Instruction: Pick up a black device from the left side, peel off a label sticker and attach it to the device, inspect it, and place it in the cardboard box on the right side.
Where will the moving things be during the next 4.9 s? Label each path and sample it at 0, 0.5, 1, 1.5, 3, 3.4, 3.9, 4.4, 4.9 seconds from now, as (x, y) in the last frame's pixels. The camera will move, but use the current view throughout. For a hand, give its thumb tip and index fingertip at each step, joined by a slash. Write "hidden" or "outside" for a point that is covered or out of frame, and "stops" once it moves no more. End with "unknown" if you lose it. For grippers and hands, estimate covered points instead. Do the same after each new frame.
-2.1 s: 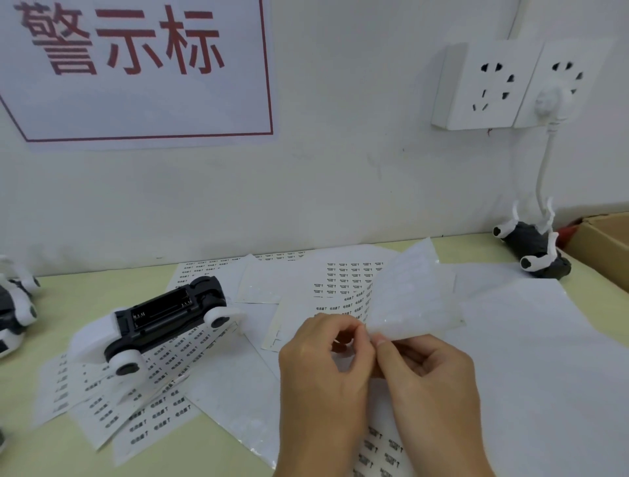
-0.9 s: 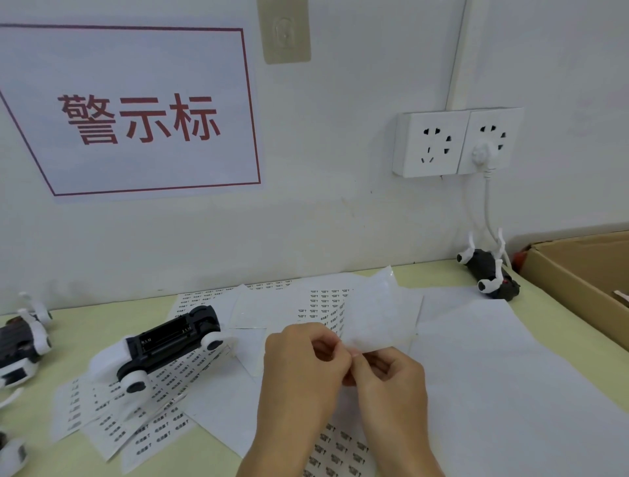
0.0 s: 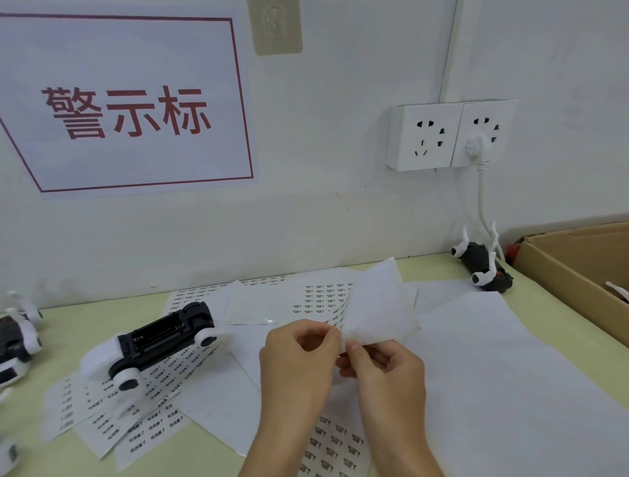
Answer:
black robot dog toy with white legs: (160, 339) (160, 339) (160, 339) (160, 339) (160, 339) (160, 339) (160, 339) (160, 339) (169, 306)
white sheet of label stickers: (354, 313) (357, 308) (366, 316) (370, 333) (374, 338) stops
small label sticker: hidden hidden (317, 316) (319, 312) (346, 327) (348, 327) (346, 326) (351, 328) (343, 329)
left hand: (337, 332)/(350, 331) (337, 326)/(347, 330) (315, 318)/(322, 317) (317, 314)/(321, 310) (341, 321)/(354, 328) (343, 324)/(356, 322) (339, 324)/(354, 320) (185, 312)/(194, 267) (196, 313)/(179, 304)
right hand: (348, 342)/(338, 350) (356, 333)/(346, 348) (371, 327)/(356, 340) (393, 318)/(361, 357) (350, 333)/(341, 339) (354, 330)/(343, 337) (352, 330)/(345, 333) (354, 330)/(348, 339) (348, 330)/(343, 336)

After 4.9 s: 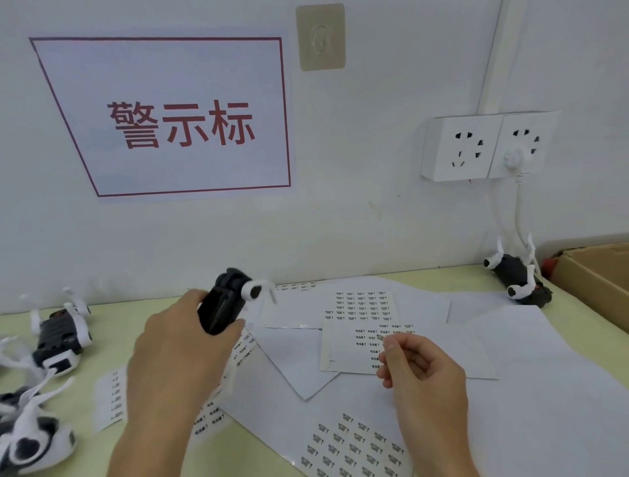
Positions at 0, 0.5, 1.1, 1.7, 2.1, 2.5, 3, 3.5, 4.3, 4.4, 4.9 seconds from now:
black robot dog toy with white legs: (218, 307) (336, 316) (343, 316) (359, 325) (358, 327) (358, 327) (356, 326) (354, 324) (348, 319) stops
small label sticker: (381, 337) (391, 334) (401, 290) (382, 308) (375, 311) (374, 310) (370, 310) (369, 307) (362, 301) (361, 300) (357, 297)
left hand: (240, 315)/(224, 305) (361, 324)/(342, 270) (366, 316)/(347, 256) (387, 334)/(368, 262) (384, 328)/(368, 263) (381, 327)/(368, 263) (378, 323)/(366, 261) (375, 316)/(364, 260) (368, 310)/(360, 255) stops
right hand: (386, 338)/(381, 344) (397, 336)/(390, 339) (406, 293)/(400, 299) (382, 298)/(385, 312) (375, 297)/(380, 314) (374, 294)/(377, 309) (370, 294)/(372, 309) (368, 293)/(367, 305) (367, 289)/(365, 301) (367, 290)/(364, 299) (363, 292)/(362, 295)

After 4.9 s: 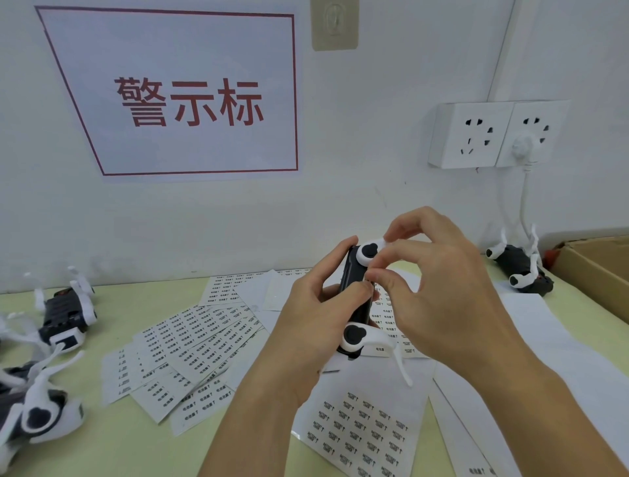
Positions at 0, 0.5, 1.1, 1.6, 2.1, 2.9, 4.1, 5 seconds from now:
black robot dog toy with white legs: (356, 295) (355, 294) (355, 292) (354, 296) (348, 298) (350, 294) (361, 301) (390, 281)
small label sticker: (367, 277) (364, 277) (364, 273) (362, 274) (360, 274) (358, 273) hidden (407, 275)
left hand: (376, 286)/(367, 234) (375, 285)/(365, 233) (368, 285)/(364, 229) (368, 286)/(369, 234) (361, 279)/(365, 242) (359, 283)/(365, 233) (380, 279)/(371, 265) (393, 296)/(359, 274)
right hand: (372, 273)/(371, 276) (369, 272)/(371, 273) (378, 256)/(394, 232) (362, 269)/(359, 251) (352, 277)/(350, 254) (362, 274)/(353, 247) (381, 276)/(366, 257) (428, 250)/(404, 242)

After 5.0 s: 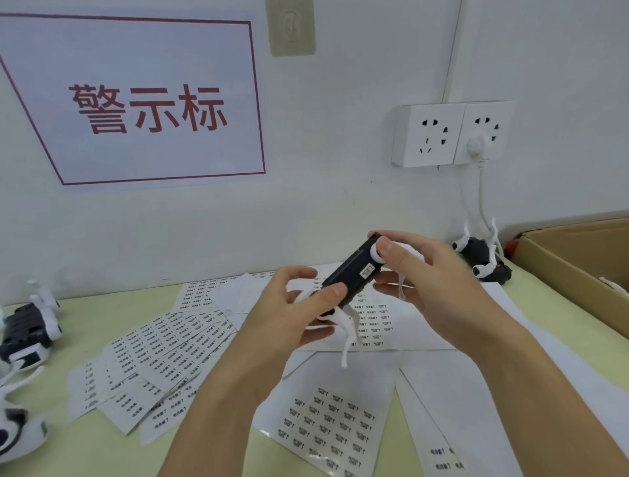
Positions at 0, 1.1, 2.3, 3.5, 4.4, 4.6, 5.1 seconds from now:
black robot dog toy with white legs: (351, 277) outside outside hidden hidden hidden hidden
black robot dog toy with white legs: (12, 431) (12, 431) (12, 431) (12, 431) (12, 431) (12, 431) outside
small label sticker: (367, 270) outside hidden hidden hidden hidden hidden
left hand: (351, 291)/(324, 273) (582, 394)/(564, 358) (582, 416)/(544, 399) (472, 322)/(516, 338) (116, 332)/(97, 315) (88, 350)/(57, 330) (20, 373)/(33, 365)
right hand: (382, 245)/(364, 239) outside outside (536, 332)/(506, 317) (399, 389)/(387, 386) (404, 400)/(387, 391) (407, 395)/(384, 389)

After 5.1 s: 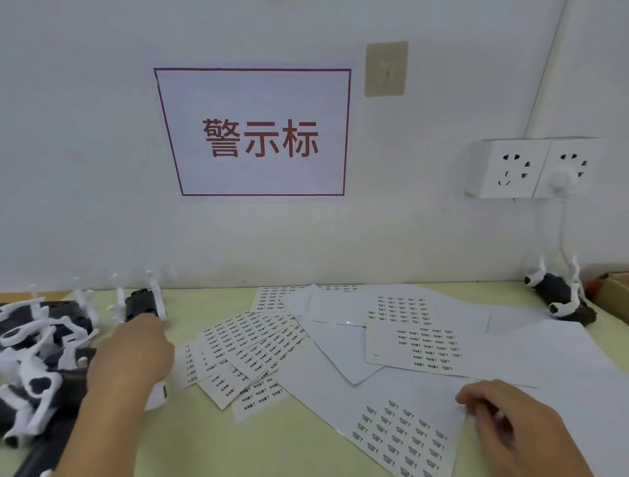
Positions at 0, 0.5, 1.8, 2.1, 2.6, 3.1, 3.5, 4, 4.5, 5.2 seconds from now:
black robot dog toy with white legs: (147, 393) (190, 330) (398, 328) (383, 352) (302, 327) (291, 335) stops
white sheet of label stickers: (447, 352) (447, 352) (447, 352) (447, 352) (447, 352) (458, 355) (460, 333) (437, 338) (455, 319) (447, 315)
left hand: (144, 344)/(150, 339) (164, 276)/(205, 263) (337, 322)/(343, 269) (380, 362)/(381, 325) (309, 325)/(301, 298) (451, 361)/(444, 313) (442, 368)/(449, 341) (416, 348)/(428, 345) (445, 352)/(453, 329) (440, 333)/(451, 329)
right hand: (477, 424)/(457, 412) (478, 416)/(455, 407) (402, 332)/(399, 321) (381, 364)/(376, 328) (502, 341)/(510, 316) (469, 360)/(522, 311) (463, 325)/(516, 297) (440, 329)/(435, 346) (460, 333)/(453, 335) (451, 332)/(445, 329)

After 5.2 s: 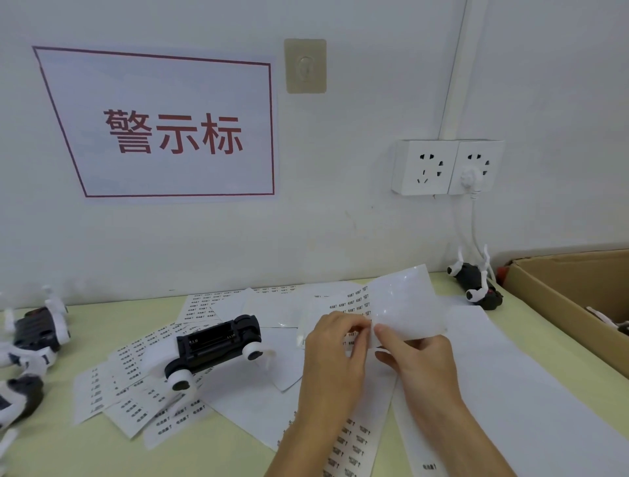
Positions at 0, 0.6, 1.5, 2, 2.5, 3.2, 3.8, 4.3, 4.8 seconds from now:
white sheet of label stickers: (374, 310) (373, 318) (373, 319) (370, 319) (370, 319) (379, 316) (385, 328) stops
small label sticker: hidden hidden hidden hidden hidden (334, 320) (327, 313) (349, 321) (365, 318)
left hand: (365, 328)/(374, 323) (366, 329)/(373, 331) (358, 325)/(365, 330) (357, 324)/(369, 331) (355, 326)/(365, 328) (334, 322)/(344, 323) (325, 312)/(333, 314) (342, 319)/(355, 329) (354, 317)/(371, 313)
right hand: (376, 326)/(369, 324) (370, 330)/(370, 351) (368, 334)/(367, 341) (366, 330)/(359, 340) (368, 333)/(366, 337) (387, 322)/(381, 334) (408, 312)/(398, 366) (362, 329)/(341, 322) (378, 320)/(364, 321)

